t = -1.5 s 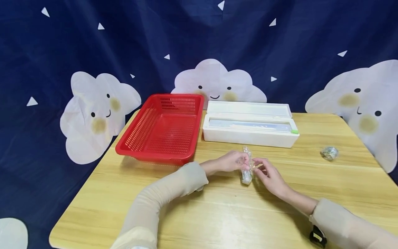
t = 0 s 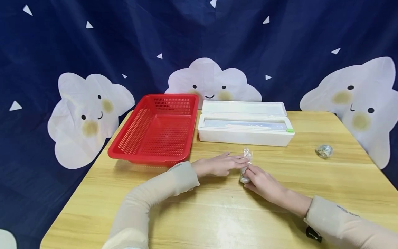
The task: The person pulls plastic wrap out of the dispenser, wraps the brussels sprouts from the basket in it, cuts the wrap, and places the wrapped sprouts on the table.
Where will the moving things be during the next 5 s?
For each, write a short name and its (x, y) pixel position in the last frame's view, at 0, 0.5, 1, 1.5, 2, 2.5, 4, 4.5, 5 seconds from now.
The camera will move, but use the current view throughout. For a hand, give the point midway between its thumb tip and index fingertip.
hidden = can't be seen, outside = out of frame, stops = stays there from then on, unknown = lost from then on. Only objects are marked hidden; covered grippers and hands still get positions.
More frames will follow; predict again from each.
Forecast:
brussels sprout in clear plastic wrap: (245, 174) (245, 174) (243, 176) (242, 173) (244, 171) (244, 170) (245, 168) stops
right hand: (243, 181) (243, 179) (244, 179) (243, 174) (245, 168) (245, 175) (246, 166) stops

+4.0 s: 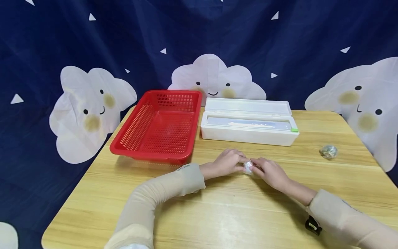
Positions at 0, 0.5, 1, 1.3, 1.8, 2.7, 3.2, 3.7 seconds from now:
brussels sprout in clear plastic wrap: (248, 167) (247, 165) (247, 166) (247, 164) (249, 162) (249, 152) (262, 151) hidden
left hand: (248, 167) (246, 166) (247, 168) (245, 167) (246, 163) (245, 151) (245, 154) unknown
right hand: (249, 165) (249, 166) (249, 167) (248, 167) (248, 164) (248, 153) (261, 152) unknown

